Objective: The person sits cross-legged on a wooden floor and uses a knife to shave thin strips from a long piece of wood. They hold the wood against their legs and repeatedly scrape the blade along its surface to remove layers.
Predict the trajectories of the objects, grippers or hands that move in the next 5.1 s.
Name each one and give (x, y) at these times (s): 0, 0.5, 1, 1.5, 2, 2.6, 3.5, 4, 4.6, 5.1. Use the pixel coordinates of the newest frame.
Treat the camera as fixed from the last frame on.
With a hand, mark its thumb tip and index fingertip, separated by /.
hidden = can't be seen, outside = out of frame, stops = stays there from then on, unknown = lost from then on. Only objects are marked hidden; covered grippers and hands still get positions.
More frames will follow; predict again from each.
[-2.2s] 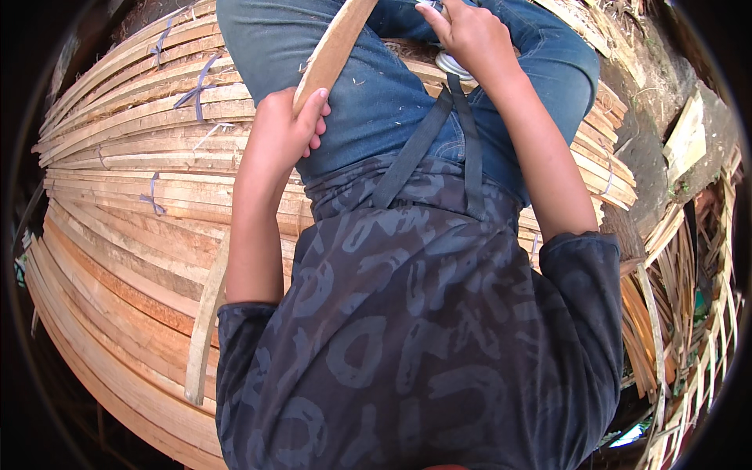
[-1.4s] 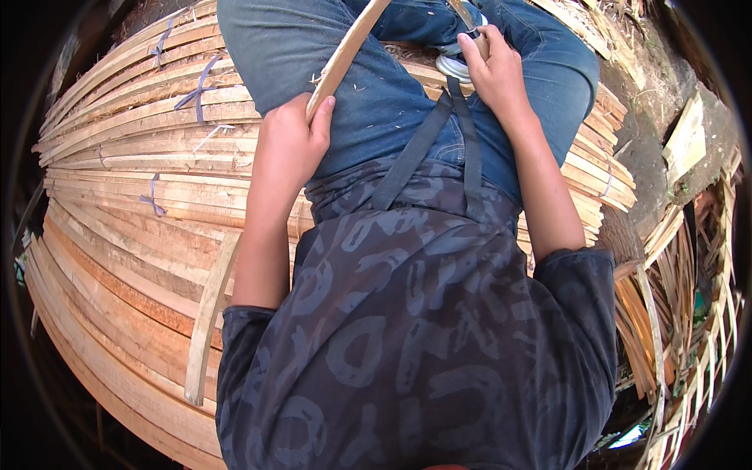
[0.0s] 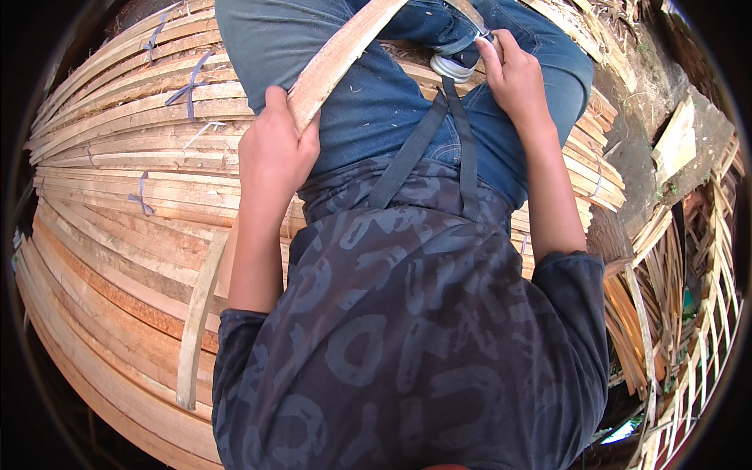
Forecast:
curved knife with wooden handle: (475, 18) (482, 12) (496, 14) (405, 64) (422, 59) (502, 6) (476, 18) (428, 42) (488, 13) (422, 42)
left hand: (314, 109)/(284, 111) (321, 109)/(288, 110) (325, 111)/(288, 110) (325, 113)/(286, 107) (341, 115)/(287, 115) (335, 107)/(288, 107) (328, 106)/(284, 111) (325, 102)/(289, 111) stops
right hand: (473, 42)/(491, 50) (482, 29)/(501, 38) (498, 34)/(518, 44) (417, 91)/(438, 84) (433, 79)/(453, 78) (500, 18)/(510, 30) (478, 38)/(501, 54) (440, 70)/(472, 82) (485, 31)/(508, 48) (441, 68)/(473, 76)

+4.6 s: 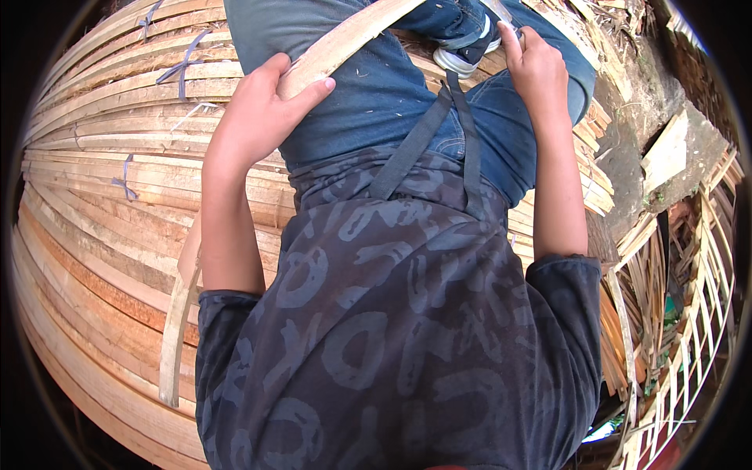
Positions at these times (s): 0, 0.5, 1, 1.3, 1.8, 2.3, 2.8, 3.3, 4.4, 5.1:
long flat wooden strip: (331, 48) (328, 52) (330, 50) (333, 47) (322, 42) (309, 30) (313, 26) (320, 25) (314, 46) (295, 40)
curved knife with wooden handle: (499, 11) (432, 32) (476, 20) (515, 11) (425, 27) (426, 9) outside outside outside (471, 6)
left hand: (330, 82)/(290, 88) (327, 83)/(287, 88) (328, 81)/(287, 88) (330, 77)/(291, 86) (311, 66)/(288, 92) (285, 50)/(278, 91) (292, 49)/(279, 90) (292, 51)/(280, 89) (304, 92)/(286, 97) (252, 102)/(256, 104)
right hand: (495, 27)/(515, 47) (449, 60)/(479, 71) (478, 41)/(507, 60) (514, 26)/(536, 44) (431, 55)/(468, 64) (424, 24)/(462, 42) outside/(497, 13) (450, 1)/(479, 13) (471, 7)/(481, 30) (478, 23)/(459, 27)

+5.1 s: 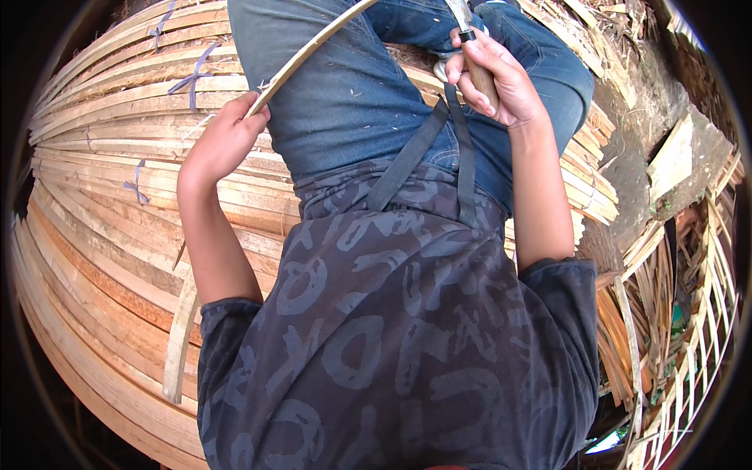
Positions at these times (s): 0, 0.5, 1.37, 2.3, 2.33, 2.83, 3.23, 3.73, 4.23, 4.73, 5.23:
long flat wooden strip: (298, 58) (294, 55) (289, 56) (289, 54) (291, 55) (290, 62) (295, 58) (302, 58) (305, 52) (313, 46) (315, 44)
curved knife with wooden handle: (463, 21) (511, 5) (409, 31) (388, 29) (394, 25) (376, 19) (404, 13) (463, 11) (436, 3) outside (384, 3)
left hand: (259, 116)/(262, 118) (265, 109)/(262, 121) (272, 96)/(270, 108) (273, 95)/(271, 97) (274, 95)/(272, 93) (310, 75)/(304, 111) (318, 75)/(307, 110) (322, 74)/(310, 111) (324, 71)/(310, 108) stops
right hand: (470, 37)/(452, 42) (492, 16)/(483, 20) (414, 49)/(415, 81) (375, 53)/(399, 49) (382, 47)/(407, 44) (388, 34)/(397, 20) (400, 16)/(420, 21) (454, 11)/(467, 24) (399, 7)/(419, 6) (403, 3)/(428, 4) (390, 8)/(416, 6)

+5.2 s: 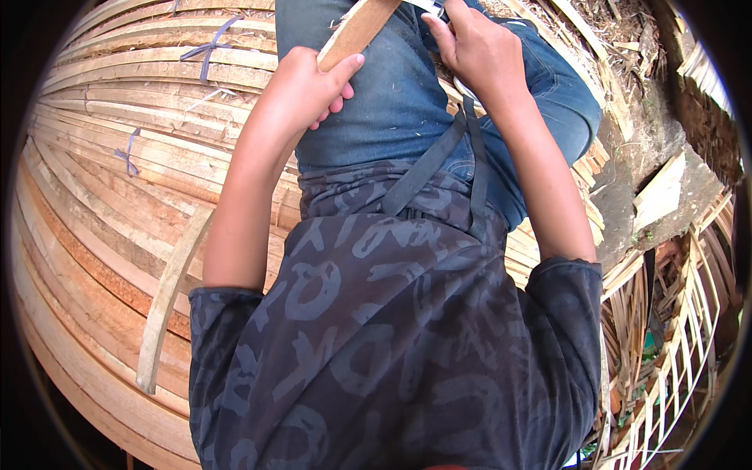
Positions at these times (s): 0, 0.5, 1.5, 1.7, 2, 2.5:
curved knife with wooden handle: (430, 7) (498, 15) hidden hidden hidden hidden
left hand: (364, 61)/(339, 96) (366, 60)/(337, 95) (358, 61)/(329, 86) stops
right hand: (436, 13)/(460, 16) (494, 24)/(502, 34) (494, 15)/(511, 31) (499, 9)/(516, 21) (500, 4)/(516, 7) outside

